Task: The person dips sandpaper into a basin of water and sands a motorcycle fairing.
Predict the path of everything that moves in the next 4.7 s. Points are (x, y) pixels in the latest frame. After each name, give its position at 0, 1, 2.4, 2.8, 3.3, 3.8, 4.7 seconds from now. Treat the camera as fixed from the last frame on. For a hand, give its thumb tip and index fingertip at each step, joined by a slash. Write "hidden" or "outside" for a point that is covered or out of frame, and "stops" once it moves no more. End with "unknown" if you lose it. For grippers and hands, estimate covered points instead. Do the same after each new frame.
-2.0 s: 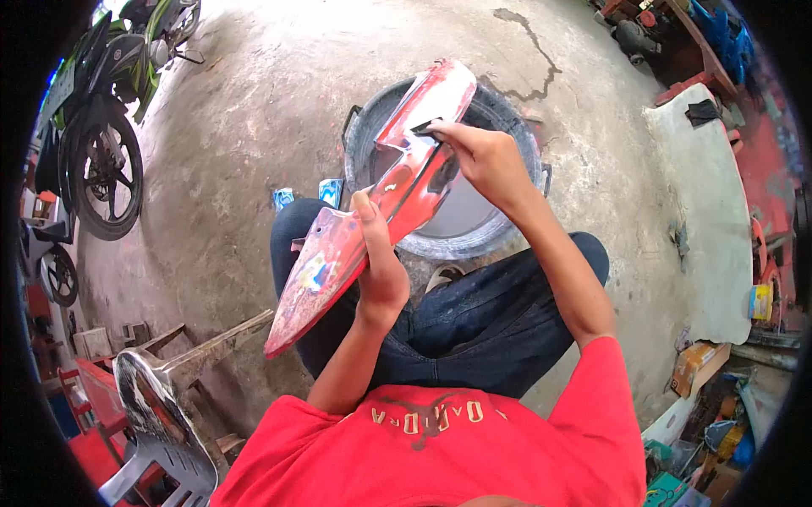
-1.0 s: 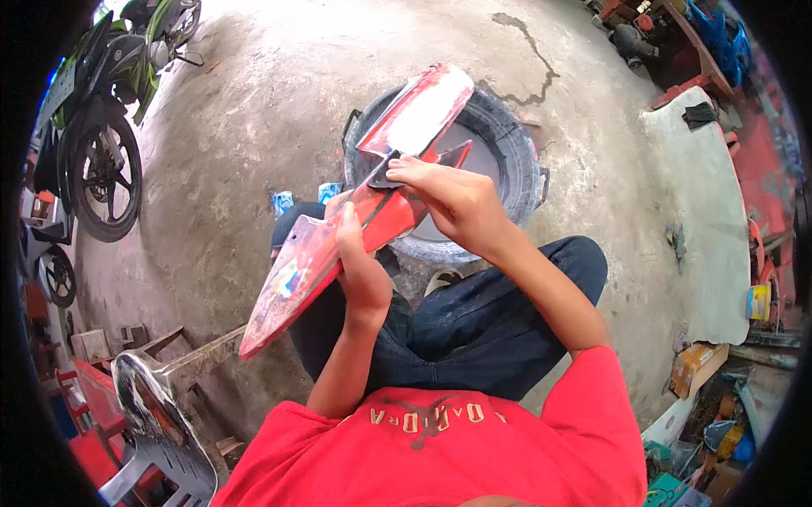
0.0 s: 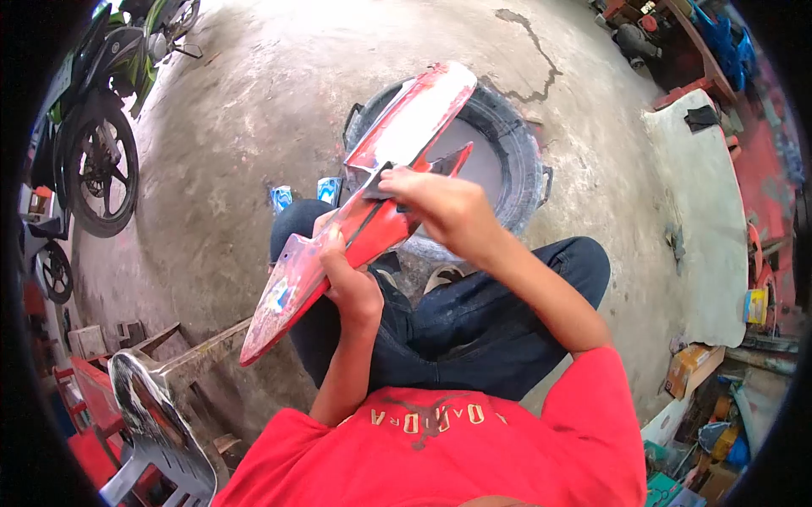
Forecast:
dark piece of sandpaper: (377, 185) (422, 126) (406, 150) (434, 116) (434, 116) (428, 124) (392, 182)
left hand: (331, 231)/(347, 206) (341, 233)/(353, 207) (329, 232)/(346, 202) (328, 236)/(345, 206) (329, 238)/(344, 210) (332, 238)/(348, 208) (312, 233)/(351, 199)
right hand: (412, 199)/(386, 181) (442, 143)/(427, 126) (438, 167)/(416, 148) (453, 141)/(435, 122) (458, 138)/(440, 117) (451, 143)/(432, 124) (423, 197)/(400, 177)

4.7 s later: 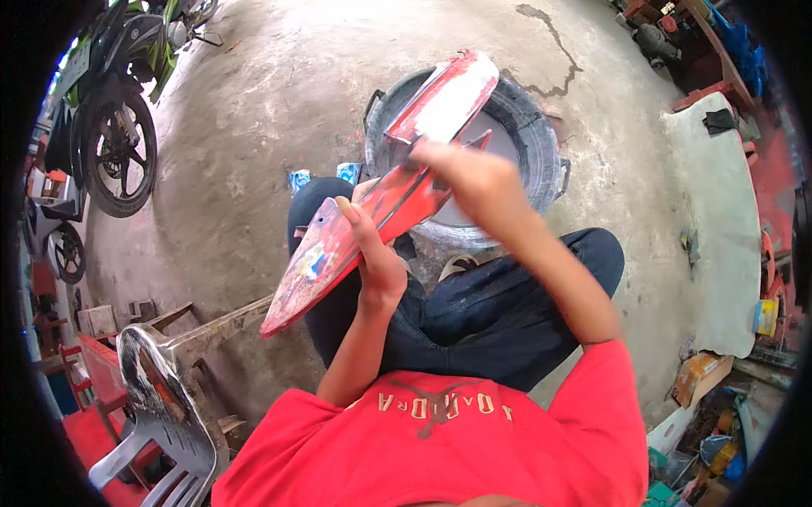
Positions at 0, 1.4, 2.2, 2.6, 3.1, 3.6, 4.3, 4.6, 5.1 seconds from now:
red and white motorcycle fairing: (390, 198) (395, 208) (397, 209) (402, 199) (396, 192) (402, 198) (390, 198) (393, 196) (400, 142)
dark piece of sandpaper: (411, 160) (400, 191) (401, 193) (428, 161) (395, 208) (425, 162) (391, 202) (397, 200) (422, 120)
left hand: (330, 205)/(370, 176) (357, 205)/(385, 172) (363, 208)/(364, 176) (355, 205)/(387, 173) (368, 206)/(375, 179) (395, 211)/(368, 179) (350, 205)/(376, 173) (361, 209)/(373, 177) (366, 143)/(402, 119)
right hand: (441, 176)/(419, 155) (445, 195)/(424, 177) (446, 207)/(421, 186) (458, 181)/(436, 160) (435, 230)/(405, 208) (453, 182)/(431, 158) (438, 216)/(411, 199) (443, 213)/(416, 189) (457, 147)/(436, 115)

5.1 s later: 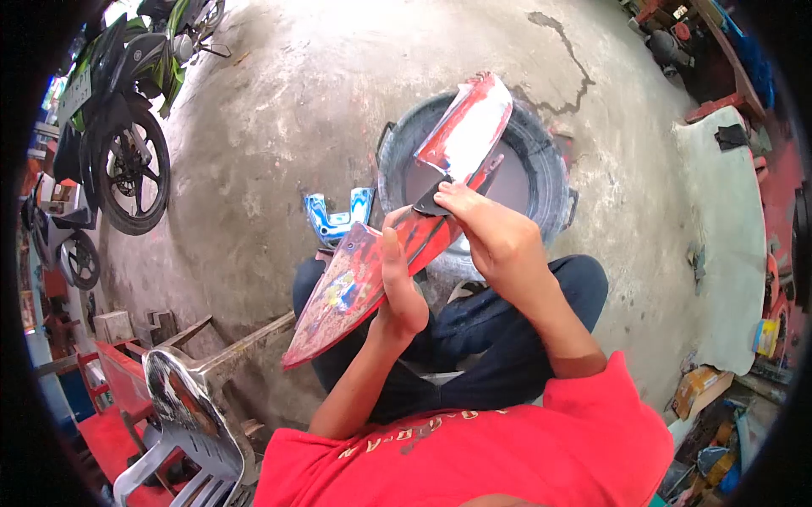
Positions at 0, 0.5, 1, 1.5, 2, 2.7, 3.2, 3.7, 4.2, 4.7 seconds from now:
red and white motorcycle fairing: (411, 228) (411, 232) (414, 228) (405, 247) (407, 245) (406, 239) (413, 238) (411, 236) stops
dark piece of sandpaper: (431, 200) (430, 196) (429, 198) (437, 189) (443, 192) (412, 245) (428, 209) (442, 179) stops
left hand: (380, 237)/(412, 197) (393, 231)/(412, 195) (401, 231)/(419, 202) (386, 255)/(410, 223) (393, 252)/(412, 216) (411, 244)/(403, 214) (416, 238)/(410, 208) (388, 243)/(413, 216) (376, 243)/(408, 212) (374, 241)/(407, 210)
right hand: (464, 226)/(445, 199) (464, 219)/(444, 197) (466, 223)/(447, 204) (463, 216)/(444, 194) (467, 215)/(452, 191) (446, 260)/(426, 244) (462, 220)/(438, 203) (463, 207)/(448, 185) (468, 200)/(447, 177) (463, 200)/(449, 174)

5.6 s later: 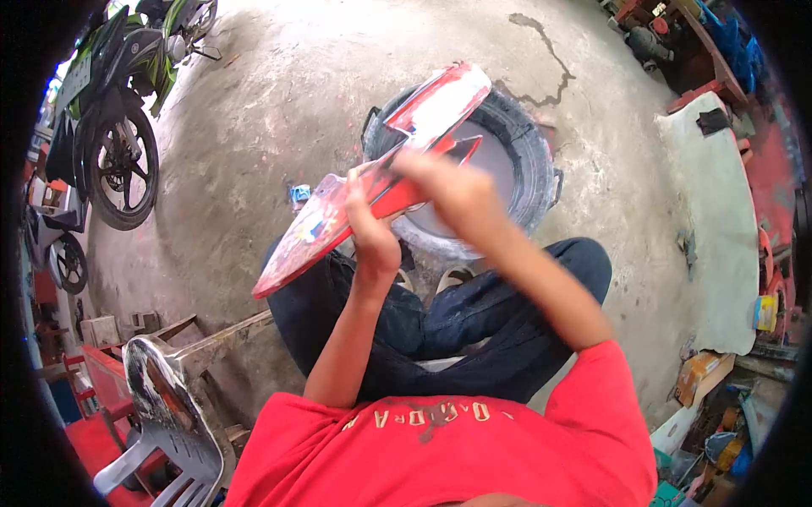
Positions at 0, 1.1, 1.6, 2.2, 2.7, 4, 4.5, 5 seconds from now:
red and white motorcycle fairing: (378, 181) (393, 181) (391, 179) (388, 180) (395, 178) (398, 177) (399, 178) (378, 179)
dark piece of sandpaper: (390, 166) (427, 131) (432, 126) (401, 158) (415, 148) (435, 121) (442, 113) (413, 132)
left hand: (349, 181)/(378, 156) (368, 182)/(384, 156) (366, 181)/(386, 156) (363, 173)/(388, 150) (371, 174)/(396, 151) (372, 183)/(388, 160) (361, 179)/(388, 154) (333, 183)/(362, 159)
right hand: (429, 180)/(401, 163) (450, 153)/(436, 133) (458, 147)/(441, 128) (437, 179)/(416, 159) (445, 167)/(427, 147) (461, 145)/(442, 125) (462, 139)/(448, 116) (444, 154)/(420, 133)

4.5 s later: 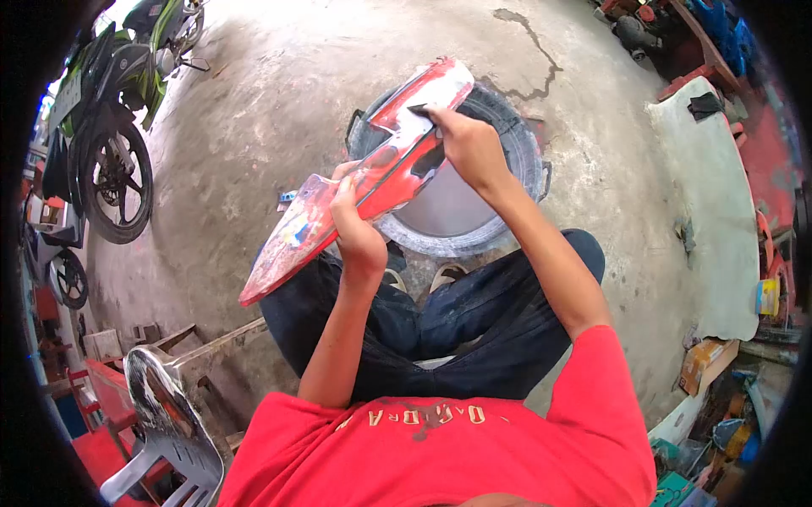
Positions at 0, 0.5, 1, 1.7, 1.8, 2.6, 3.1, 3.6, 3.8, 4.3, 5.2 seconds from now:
red and white motorcycle fairing: (374, 177) (354, 180) (350, 182) (366, 182) (349, 187) (362, 181) (367, 183) (362, 184) (347, 185) (354, 184) (356, 182)
dark piece of sandpaper: (419, 110) (387, 131) (365, 152) (406, 116) (354, 180) (389, 132) (427, 109) (406, 122) (360, 183) (362, 150) (378, 147)
left hand: (336, 181)/(364, 155) (309, 187)/(338, 161) (315, 184)/(343, 159) (335, 186)/(363, 161) (329, 182)/(355, 156) (325, 180)/(356, 153) (334, 185)/(360, 164) (334, 188)/(355, 162) (316, 181)/(344, 154) (322, 181)/(352, 157) (325, 179)/(355, 155)
right hand: (439, 135)/(425, 114) (421, 151)/(394, 132) (403, 168)/(378, 144) (431, 138)/(410, 117) (395, 197)/(364, 177) (420, 150)/(395, 130) (448, 130)/(431, 109) (434, 146)/(412, 124) (406, 185)/(375, 169) (399, 172)/(377, 150) (412, 163)/(387, 138)

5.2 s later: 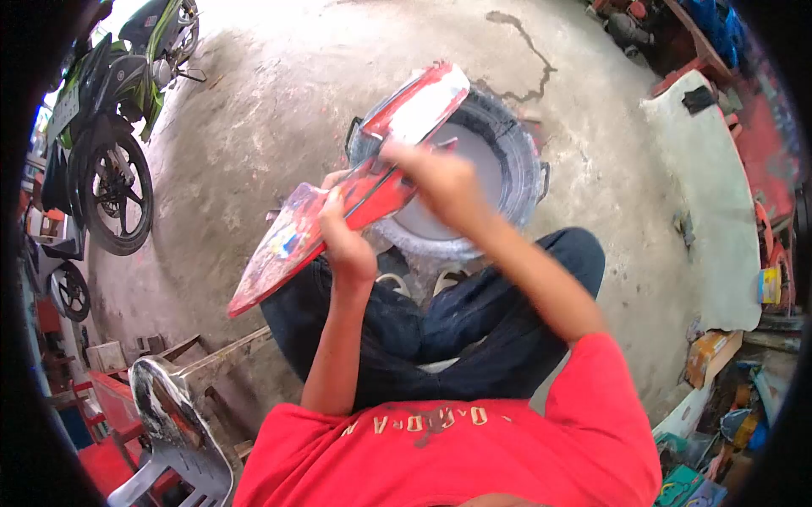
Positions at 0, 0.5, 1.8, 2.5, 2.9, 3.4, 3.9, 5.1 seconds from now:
dark piece of sandpaper: (379, 153) (390, 135) (358, 180) (435, 202) (442, 195) (406, 119) (387, 136) (383, 140)
left hand: (329, 186)/(357, 162) (326, 189)/(349, 164) (330, 189)/(355, 164) (324, 196)/(343, 177) (321, 202)/(322, 178) (329, 183)/(351, 160) (333, 192)/(350, 171) (317, 187)/(327, 161)
right hand: (413, 169)/(388, 145) (435, 129)/(422, 109) (400, 192)/(368, 177) (435, 201)/(437, 202) (441, 189)/(445, 191) (415, 120)/(404, 111) (416, 155)/(389, 136) (412, 164)/(388, 146)

